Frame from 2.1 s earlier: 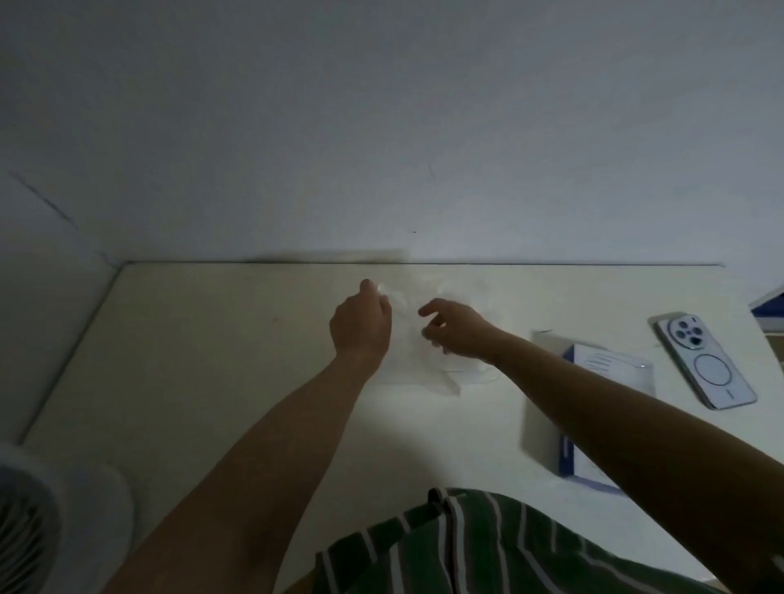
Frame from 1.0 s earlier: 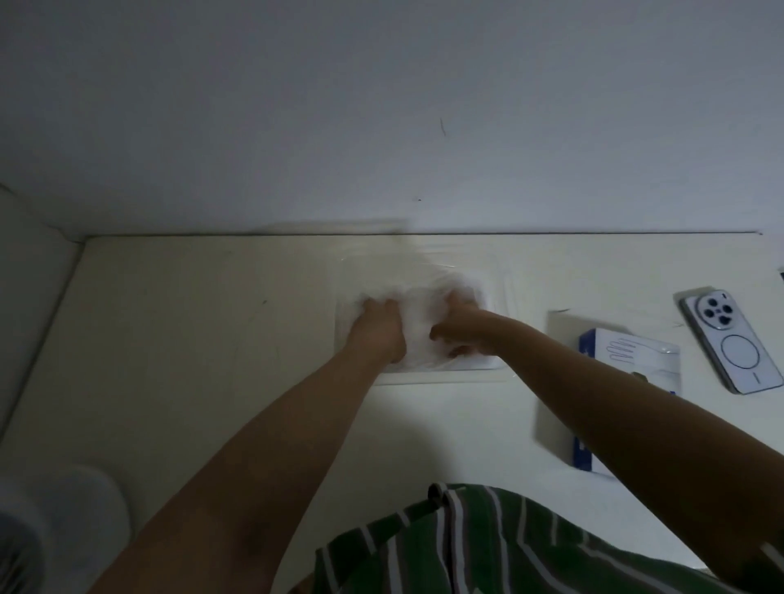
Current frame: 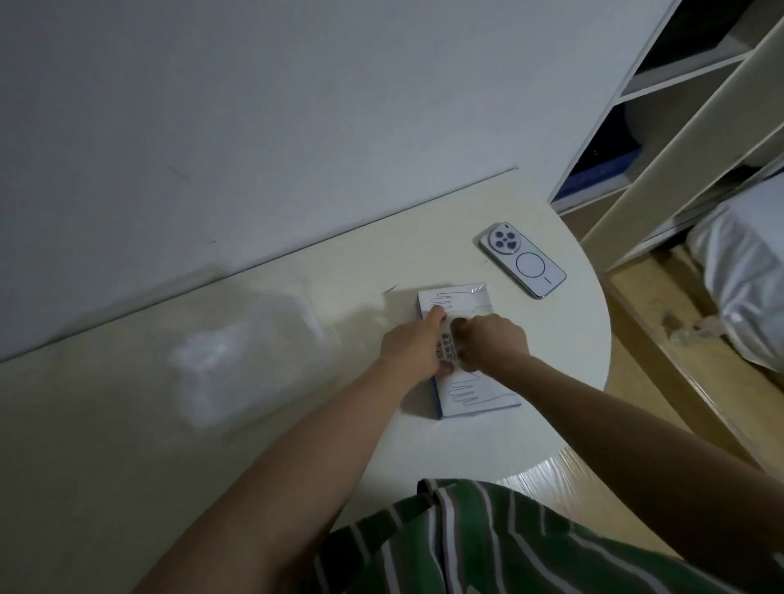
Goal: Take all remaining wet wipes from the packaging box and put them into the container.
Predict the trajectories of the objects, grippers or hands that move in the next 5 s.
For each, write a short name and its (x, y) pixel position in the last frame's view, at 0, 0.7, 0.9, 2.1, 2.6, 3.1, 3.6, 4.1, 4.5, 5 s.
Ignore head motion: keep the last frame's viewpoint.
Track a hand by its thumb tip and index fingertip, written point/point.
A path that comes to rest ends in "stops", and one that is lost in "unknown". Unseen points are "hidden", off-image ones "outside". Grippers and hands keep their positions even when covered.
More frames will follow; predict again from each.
clear plastic glove: hidden (471, 296) (433, 307) (213, 365) (242, 363) (241, 360) (245, 370) stops
left hand: (452, 367)/(441, 318) (419, 291)/(429, 295) (412, 253)/(412, 280) (184, 363)/(178, 334) (257, 402)/(221, 344) (251, 394)/(229, 342) (274, 307)/(270, 296) (450, 353)/(453, 317) (456, 367)/(445, 318) (436, 308)/(440, 301)
right hand: (470, 355)/(466, 344) (485, 277)/(470, 280) (450, 267)/(437, 285) (269, 349)/(254, 341) (291, 380)/(271, 318) (274, 380)/(266, 316) (293, 293)/(284, 276) (463, 341)/(463, 329) (462, 330)/(464, 337) (491, 262)/(469, 273)

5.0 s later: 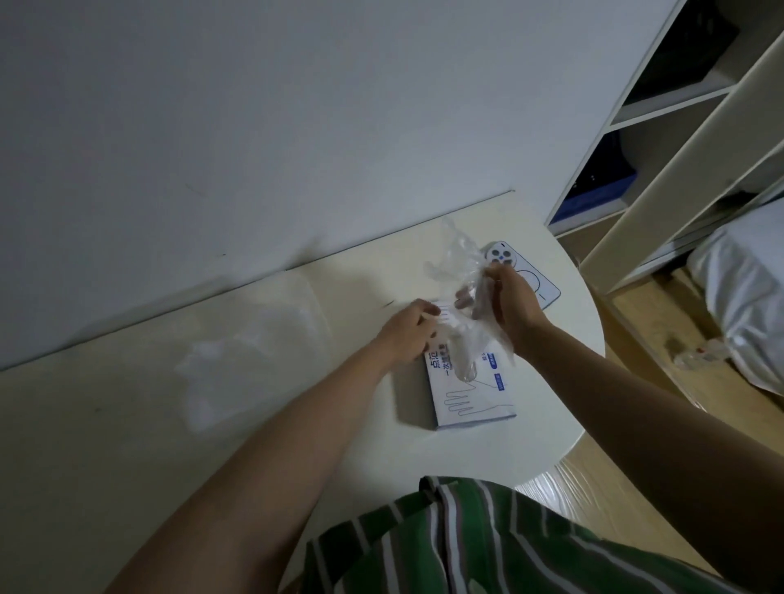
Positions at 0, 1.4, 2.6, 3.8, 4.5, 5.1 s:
clear plastic glove: (468, 294) (253, 356) (266, 365) (242, 370) stops
left hand: (433, 321)/(437, 315) (180, 345)/(189, 357) (257, 405)/(234, 352) (426, 320)/(430, 313) (449, 376)/(438, 329) (458, 381)/(457, 347)
right hand: (485, 277)/(463, 287) (270, 295)/(278, 290) (295, 375)/(286, 334) (458, 336)/(456, 343) (477, 298)/(479, 306) (486, 331)/(491, 351)

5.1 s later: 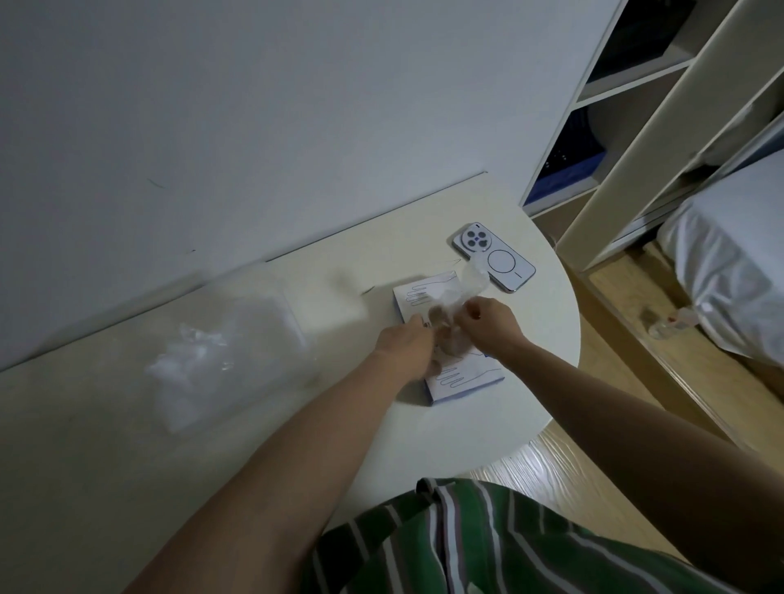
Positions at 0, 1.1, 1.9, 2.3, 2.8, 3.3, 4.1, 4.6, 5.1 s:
clear plastic glove: (456, 306) (315, 247) (217, 338) (235, 342) (243, 358) (250, 362) (221, 369) stops
left hand: (438, 362)/(436, 328) (256, 253)/(288, 258) (139, 344)/(140, 357) (165, 364)/(164, 343) (240, 390)/(206, 347) (248, 397)/(214, 348) (365, 293)/(366, 288) (435, 351)/(422, 313) (432, 351)/(417, 309)
right hand: (462, 311)/(468, 329) (361, 233)/(356, 255) (233, 282)/(247, 277) (222, 347)/(208, 340) (255, 353)/(241, 328) (265, 375)/(264, 318) (396, 292)/(387, 301) (446, 331)/(450, 331) (464, 276)/(459, 282)

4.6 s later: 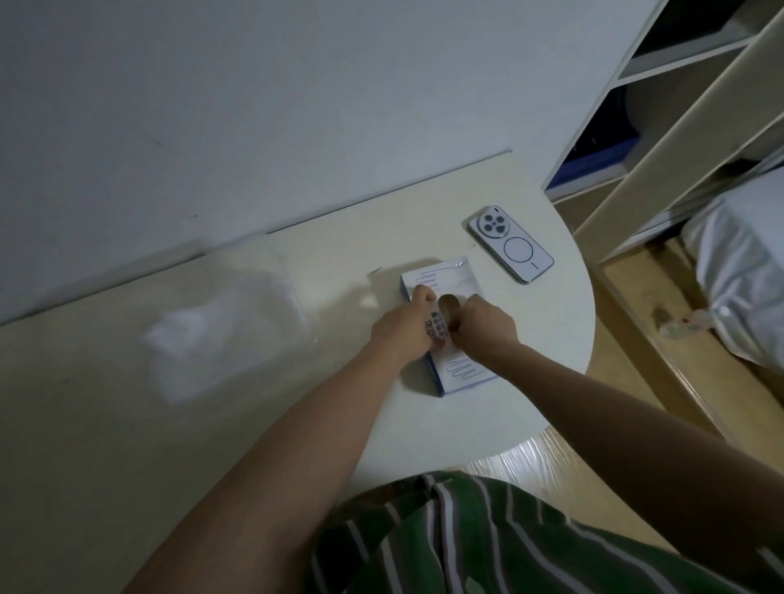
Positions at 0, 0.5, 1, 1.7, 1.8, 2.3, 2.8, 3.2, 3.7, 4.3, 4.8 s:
clear plastic glove: hidden (471, 299) (431, 260) (213, 327) (203, 336) (194, 336) (216, 339) (223, 341) stops
left hand: (441, 339)/(431, 299) (438, 339)/(426, 293) (386, 250)/(405, 255) (212, 283)/(219, 284) (190, 291)/(195, 297) (173, 340)/(165, 317) (235, 382)/(210, 327) (234, 386)/(213, 327) (272, 265)/(270, 262) (436, 327)/(433, 293) (444, 336)/(430, 289)
right hand: (455, 319)/(459, 319) (480, 264)/(474, 269) (465, 245)/(451, 257) (282, 261)/(278, 290) (258, 255)/(267, 276) (257, 333)/(256, 312) (272, 346)/(259, 293) (266, 369)/(262, 302) (292, 245)/(276, 244) (450, 313)/(458, 311) (469, 290)/(462, 297)

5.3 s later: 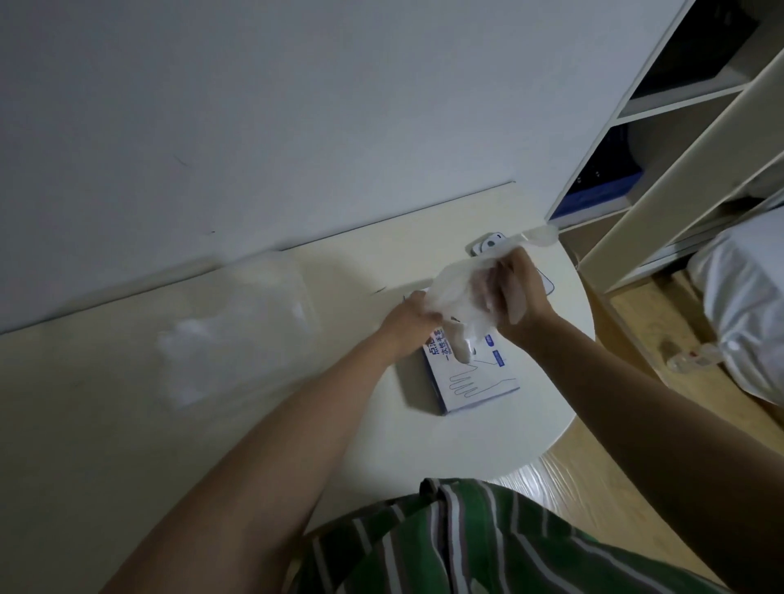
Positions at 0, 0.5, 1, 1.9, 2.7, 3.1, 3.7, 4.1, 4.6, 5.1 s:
clear plastic glove: (478, 284) (350, 292) (223, 339) (234, 347) stops
clear plastic glove: hidden hidden hidden hidden hidden (453, 340) (457, 343) (466, 328) (479, 329) (489, 326)
left hand: (438, 313)/(437, 308) (327, 277)/(327, 280) (171, 316)/(168, 323) (251, 380)/(226, 333) (268, 292)/(263, 277) (435, 339)/(430, 323) (441, 361)/(432, 322) (446, 365)/(430, 320) (446, 360)/(428, 315) (478, 298)/(465, 301)
right hand: (493, 257)/(491, 271) (394, 259)/(387, 276) (303, 252)/(294, 250) (274, 345)/(266, 318) (280, 286)/(266, 288) (455, 324)/(450, 332) (457, 325)/(456, 329) (483, 293)/(477, 295) (486, 306)/(483, 313) (496, 310)/(496, 322)

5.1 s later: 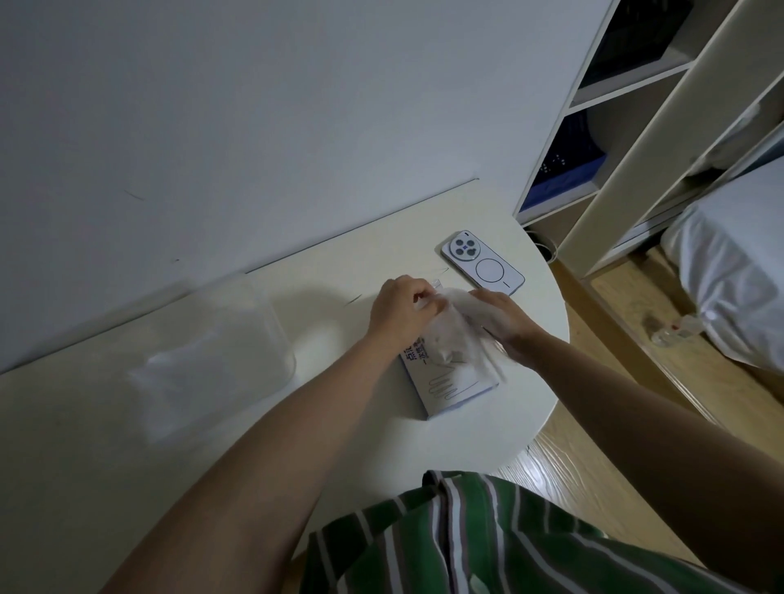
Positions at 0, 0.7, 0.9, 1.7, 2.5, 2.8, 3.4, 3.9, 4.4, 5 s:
clear plastic glove: (459, 325) (423, 318) (421, 310) (434, 283) (370, 319) (308, 354) (198, 375) (199, 353) (211, 358) (225, 372)
left hand: (445, 299)/(434, 303) (420, 306)/(415, 308) (408, 299)/(408, 306) (405, 290)/(406, 289) (322, 268)/(340, 274) (282, 283)/(310, 287) (135, 358)/(137, 364) (148, 362)/(144, 336) (148, 366)/(165, 340) (213, 411)/(182, 374)
right hand: (464, 308)/(467, 320) (425, 328)/(435, 316) (437, 324)/(436, 312) (424, 329)/(435, 297) (410, 291)/(427, 314) (308, 273)/(321, 295) (217, 315)/(220, 315) (216, 297)/(224, 258) (224, 396)/(209, 362) (245, 399)/(245, 329)

